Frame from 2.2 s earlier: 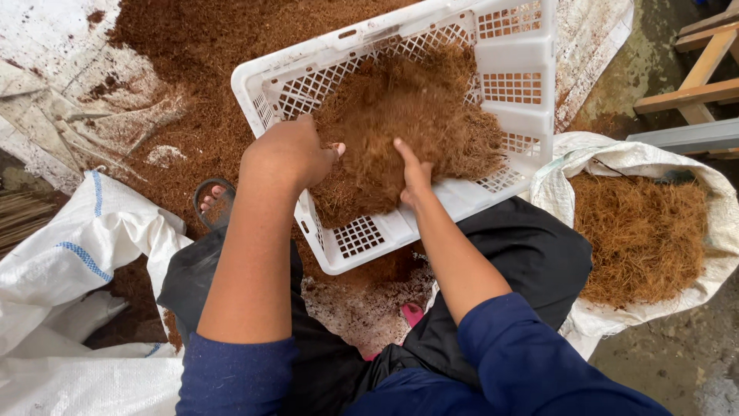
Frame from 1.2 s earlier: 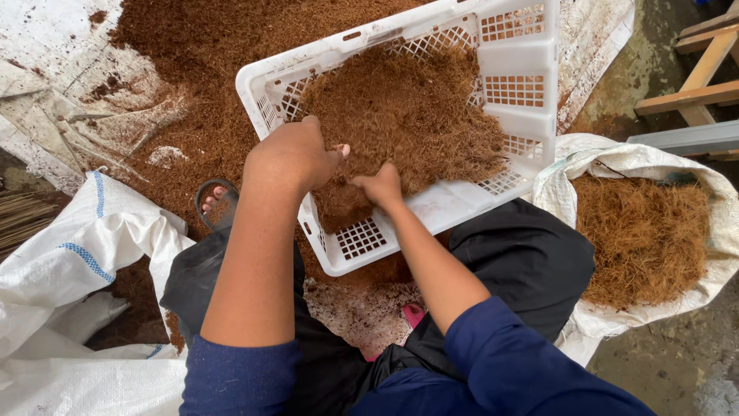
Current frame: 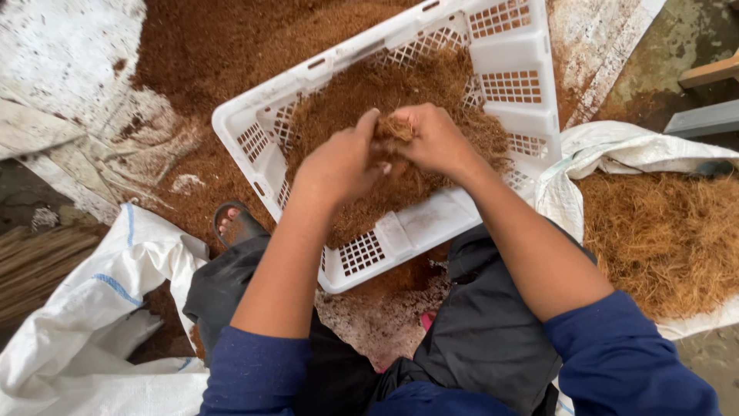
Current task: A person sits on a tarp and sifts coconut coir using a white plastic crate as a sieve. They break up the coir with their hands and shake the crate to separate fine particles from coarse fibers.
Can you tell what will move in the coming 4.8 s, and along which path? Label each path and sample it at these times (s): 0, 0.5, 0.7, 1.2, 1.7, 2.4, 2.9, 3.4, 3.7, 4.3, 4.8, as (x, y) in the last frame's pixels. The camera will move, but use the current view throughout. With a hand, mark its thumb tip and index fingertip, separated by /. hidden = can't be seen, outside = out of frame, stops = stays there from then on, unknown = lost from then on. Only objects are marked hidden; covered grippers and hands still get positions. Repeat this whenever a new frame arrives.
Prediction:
bunch of brown coconut coir: (393, 139) (397, 143) (398, 148) (401, 154) (400, 155) (398, 156) (390, 149) (392, 156) (381, 154) (373, 160) (375, 161)
left hand: (378, 186)/(376, 126) (371, 194)/(359, 161) (363, 201)/(351, 168) (352, 199)/(336, 177) (359, 194)/(334, 173) (367, 184)/(363, 132) (353, 186)/(338, 135) (346, 189)/(324, 143) (350, 195)/(321, 152) (313, 219)/(288, 228) (296, 236)/(291, 235)
right hand: (389, 155)/(380, 144) (375, 191)/(362, 152) (379, 218)/(378, 194) (373, 213)/(360, 190) (379, 191)/(352, 169) (371, 144)/(382, 144) (421, 141)/(400, 102) (403, 137)/(431, 119) (376, 172)/(381, 158) (445, 184)/(475, 145) (523, 113)/(535, 101)

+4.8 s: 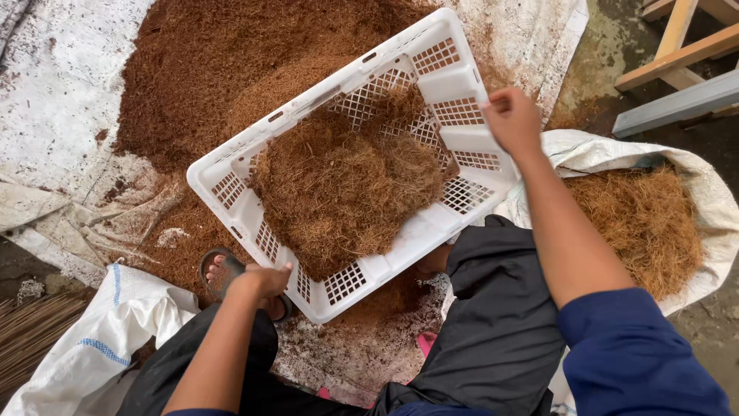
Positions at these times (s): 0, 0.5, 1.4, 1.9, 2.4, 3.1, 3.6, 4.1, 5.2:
white plastic crate: (358, 168) (361, 167) (316, 129) (321, 139) (332, 112) (315, 128) (307, 119) (307, 120) (300, 137)
bunch of brown coconut coir: (344, 187) (326, 183) (309, 122) (318, 116) (348, 110) (350, 118) (342, 92) (330, 59) (321, 86)
left hand: (278, 268)/(274, 268) (181, 200)/(183, 187) (112, 161)/(153, 175) (106, 170)/(152, 179) (114, 138)/(141, 159) (130, 163)/(154, 173) (118, 166)/(146, 167) (128, 166)/(151, 169) (129, 180)/(149, 181)
right hand: (471, 127)/(480, 115) (510, 125)/(509, 128) (495, 90)/(484, 109) (519, 81)/(507, 104) (527, 85)/(516, 99) (502, 88)/(495, 109) (514, 85)/(503, 102) (498, 91)/(488, 113) (497, 100)/(486, 114)

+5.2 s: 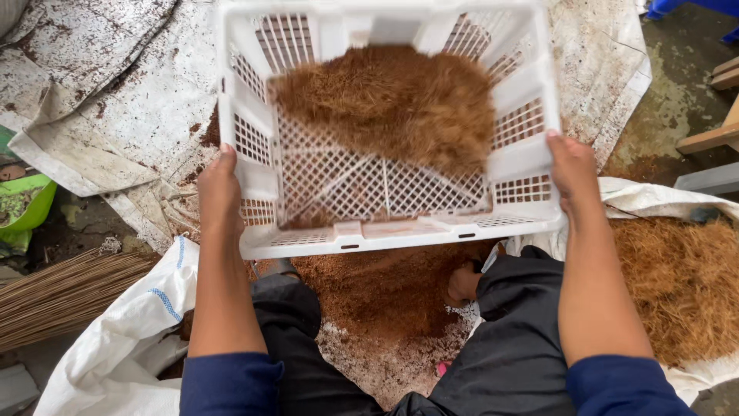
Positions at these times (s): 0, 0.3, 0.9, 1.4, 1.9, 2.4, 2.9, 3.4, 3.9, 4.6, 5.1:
white plastic crate: (383, 133) (383, 131) (381, 119) (404, 127) (388, 119) (389, 111) (388, 111) (393, 116) (390, 121) (384, 128) (393, 99)
bunch of brown coconut coir: (395, 104) (391, 96) (391, 87) (399, 115) (404, 78) (396, 76) (394, 62) (393, 78) (398, 71) (385, 97) (394, 59)
left hand: (229, 158)/(240, 163) (229, 154)/(244, 164) (222, 146)/(233, 156) (241, 155)/(251, 165) (226, 141)/(232, 152) (215, 147)/(236, 154) (229, 139)/(238, 151) (222, 144)/(242, 152) (235, 149)/(247, 154) (227, 152)/(240, 158) (219, 147)/(234, 153)
right hand: (550, 135)/(539, 148) (548, 139)/(537, 153) (555, 135)/(540, 149) (579, 125)/(563, 137) (560, 128)/(548, 142) (567, 130)/(554, 139) (560, 130)/(546, 141) (570, 130)/(556, 140) (559, 136)/(546, 146) (557, 133)/(545, 146) (576, 131)/(559, 144)

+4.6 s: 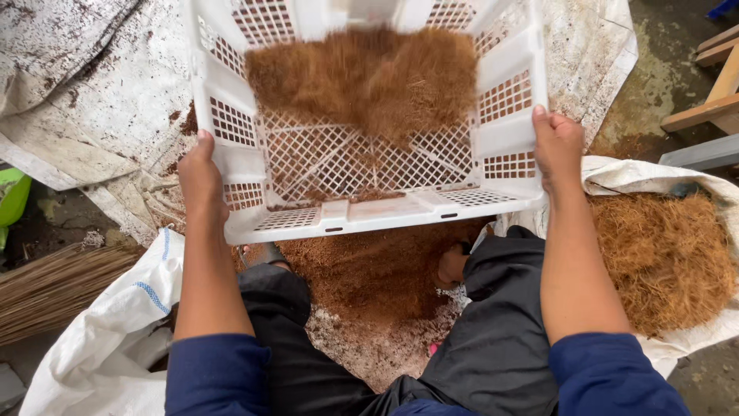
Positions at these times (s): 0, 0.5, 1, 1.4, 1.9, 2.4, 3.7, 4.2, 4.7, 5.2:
white plastic crate: (367, 113) (375, 83) (370, 94) (371, 93) (351, 104) (372, 103) (365, 97) (365, 94) (369, 121) (356, 115)
bunch of brown coconut coir: (367, 81) (375, 40) (370, 57) (371, 50) (384, 59) (401, 84) (366, 73) (372, 66) (375, 130) (397, 120)
left hand: (205, 141)/(220, 148) (197, 136)/(214, 143) (194, 130)/(215, 137) (195, 130)/(219, 138) (196, 127)/(200, 147) (199, 120)/(213, 134) (190, 130)/(214, 142) (192, 128)/(216, 136) (209, 138)/(221, 148) (195, 126)/(203, 138)
right hand: (541, 115)/(530, 128) (560, 112)/(544, 126) (557, 110)/(543, 127) (553, 108)/(537, 125) (529, 117)/(520, 133) (556, 106)/(540, 116) (551, 109)/(537, 122) (550, 104)/(538, 121) (537, 121)/(524, 128) (521, 128)/(509, 134)

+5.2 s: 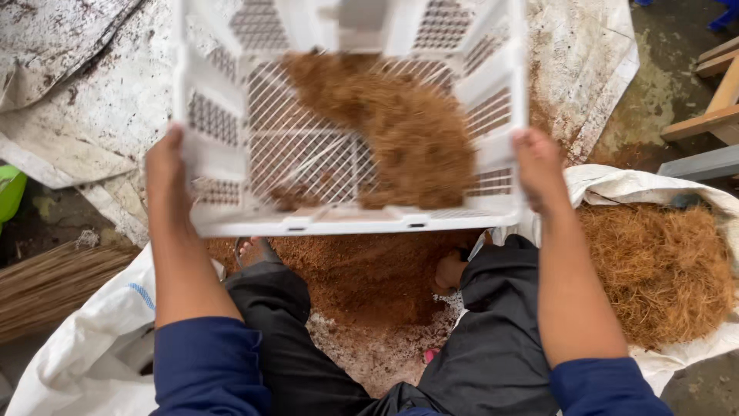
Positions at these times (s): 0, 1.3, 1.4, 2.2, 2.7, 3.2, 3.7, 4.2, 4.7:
white plastic crate: (353, 119) (353, 95) (355, 106) (357, 107) (361, 114) (361, 91) (357, 111) (385, 120) (366, 111)
bunch of brown coconut coir: (395, 125) (351, 56) (360, 64) (351, 70) (355, 64) (355, 28) (350, 67) (345, 106) (344, 94)
left hand: (190, 129)/(198, 141) (171, 139)/(201, 148) (184, 140)/(210, 146) (184, 138)/(198, 149) (190, 139)/(208, 148) (177, 138)/(206, 146) (195, 141)/(214, 154) (216, 138)/(239, 161) (203, 136)/(213, 143)
right hand: (520, 134)/(507, 140) (541, 116)/(530, 121) (534, 117)/(524, 125) (538, 121)/(528, 126) (539, 120)/(527, 126) (548, 120)/(536, 127) (531, 125)/(523, 131) (554, 122)/(546, 130) (542, 123)/(533, 129)

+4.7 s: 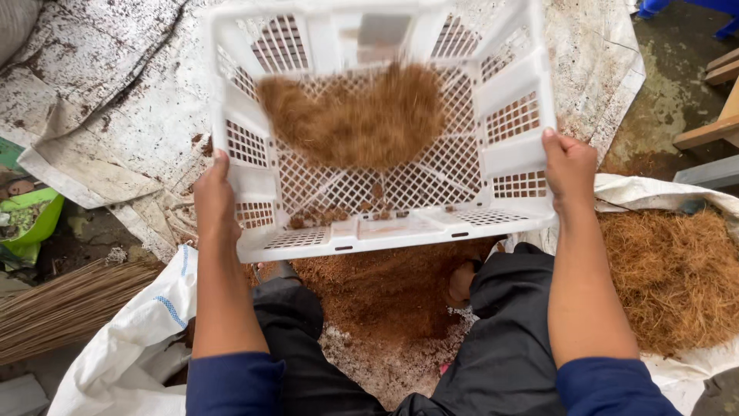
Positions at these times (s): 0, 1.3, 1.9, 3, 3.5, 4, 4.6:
white plastic crate: (376, 131) (373, 125) (379, 128) (381, 149) (377, 151) (386, 147) (385, 148)
bunch of brown coconut coir: (356, 116) (372, 114) (380, 68) (380, 174) (361, 178) (311, 171) (316, 148)
left hand: (228, 157)/(236, 163) (214, 158)/(232, 168) (222, 157)/(239, 166) (237, 161)/(240, 180) (263, 168)/(271, 195) (270, 168)/(277, 191) (270, 169)/(279, 197)
right hand: (547, 137)/(538, 143) (552, 134)/(539, 144) (548, 130)/(535, 141) (534, 146)/(526, 162) (426, 179)/(453, 152) (319, 231)/(294, 187) (310, 145)/(318, 98)

